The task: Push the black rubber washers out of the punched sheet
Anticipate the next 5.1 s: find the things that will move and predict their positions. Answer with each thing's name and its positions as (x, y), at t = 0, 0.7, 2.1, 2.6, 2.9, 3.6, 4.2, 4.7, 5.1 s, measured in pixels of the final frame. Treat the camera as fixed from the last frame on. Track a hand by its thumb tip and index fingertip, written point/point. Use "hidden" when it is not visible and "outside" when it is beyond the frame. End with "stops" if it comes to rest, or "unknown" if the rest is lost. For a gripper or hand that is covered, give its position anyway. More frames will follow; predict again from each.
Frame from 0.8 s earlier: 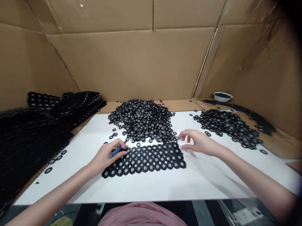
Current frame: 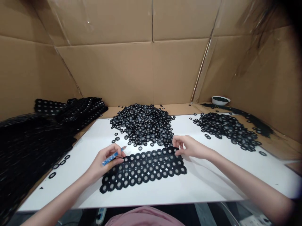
blue craft knife: (112, 158) (133, 146) (153, 148) (152, 144) (151, 143) (153, 148) (153, 151) stops
black punched rubber sheet: (144, 168) (135, 168) (138, 168) stops
left hand: (123, 158)/(119, 156) (146, 145)/(146, 145) (166, 151)/(163, 147) (164, 144)/(162, 143) (164, 143)/(160, 143) (165, 150)/(162, 149) (165, 152)/(161, 156) stops
right hand: (177, 154)/(177, 148) (168, 156)/(166, 153) (163, 161)/(153, 151) (166, 154)/(164, 156) (168, 151)/(167, 152) (170, 152)/(166, 151) stops

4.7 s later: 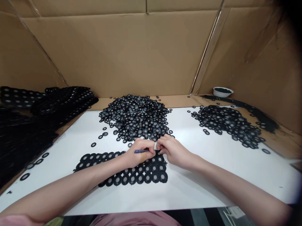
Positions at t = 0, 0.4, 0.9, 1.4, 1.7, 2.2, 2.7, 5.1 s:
black punched rubber sheet: (124, 170) (124, 170) (124, 170) (124, 169) (123, 169) (124, 170) (121, 167) (118, 168)
left hand: (155, 153)/(150, 158) (156, 155)/(152, 159) (154, 153)/(148, 157) (155, 158)/(150, 162) (155, 159)/(149, 163) (156, 161)/(151, 164) (153, 154)/(148, 157) (155, 158)/(150, 158)
right hand: (165, 150)/(160, 151) (163, 150)/(159, 151) (161, 160)/(158, 150) (162, 160)/(159, 151) (162, 160)/(159, 151) (161, 161)/(159, 152) (161, 162)/(156, 149) unknown

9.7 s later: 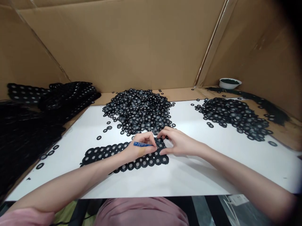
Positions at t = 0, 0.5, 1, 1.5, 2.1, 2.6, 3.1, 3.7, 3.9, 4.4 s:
blue craft knife: (143, 145) (142, 145) (142, 146) (144, 148) (145, 149) (136, 144) (142, 151) (145, 154) (145, 154) (137, 139)
left hand: (158, 149)/(154, 147) (159, 147)/(153, 144) (156, 152)/(152, 151) (156, 152)/(151, 154) (157, 154)/(153, 156) (153, 153)/(148, 152) (158, 158)/(153, 158) (159, 161)/(155, 163) (160, 162)/(155, 163) (153, 146)/(146, 144)
right hand: (162, 153)/(159, 139) (161, 155)/(160, 139) (165, 153)/(156, 135) (167, 151)/(156, 139) (167, 152)/(154, 138) (164, 161)/(152, 132) (164, 163)/(151, 133) (164, 163)/(151, 134) (164, 162)/(151, 134) (161, 152)/(155, 129)

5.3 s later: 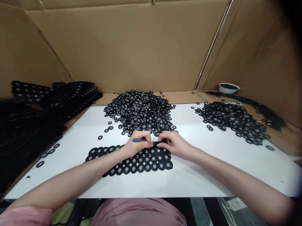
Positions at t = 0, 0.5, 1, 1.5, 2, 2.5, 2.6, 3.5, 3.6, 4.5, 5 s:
blue craft knife: (139, 141) (141, 143) (140, 142) (141, 143) (136, 141) (140, 151) (141, 150) (141, 147) (140, 146) (141, 153) (143, 153)
left hand: (153, 144)/(149, 146) (153, 145)/(149, 148) (153, 147)/(149, 149) (153, 147)/(150, 150) (152, 146)/(146, 148) (153, 151)/(149, 156) (153, 151)/(149, 157) (155, 152)/(150, 154) (154, 152)/(149, 154) (154, 158)/(151, 161) (155, 161)/(151, 164)
right hand: (159, 144)/(160, 145) (159, 145)/(162, 146) (160, 145)/(162, 147) (159, 145)/(161, 147) (159, 151)/(159, 146) (161, 150)/(159, 147) (160, 150)/(159, 148) (160, 161)/(158, 147) stops

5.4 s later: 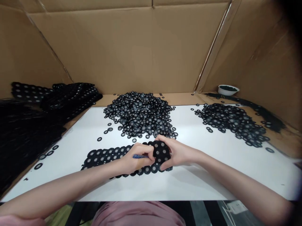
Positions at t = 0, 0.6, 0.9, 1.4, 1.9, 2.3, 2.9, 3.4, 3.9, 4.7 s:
blue craft knife: (140, 156) (138, 162) (139, 164) (142, 166) (133, 145) (137, 145) (139, 144) (140, 145) (134, 142) (139, 154)
black punched rubber sheet: (129, 162) (128, 162) (128, 163) (128, 164) (134, 164) stops
left hand: (153, 162)/(149, 164) (154, 170)/(149, 172) (154, 170)/(150, 173) (155, 174)/(152, 177) (148, 150)/(143, 149) (151, 148)/(147, 149) (151, 149)/(148, 152) (152, 150)/(148, 153) (149, 148)/(144, 149) (152, 156)/(151, 160)
right hand: (162, 171)/(157, 147) (163, 171)/(155, 146) (163, 171)/(154, 146) (163, 172)/(155, 151) (169, 172)/(156, 145) (157, 148)/(158, 147) (160, 149)/(160, 149) (161, 148)/(159, 149) (160, 150)/(159, 149) (159, 156)/(157, 150)

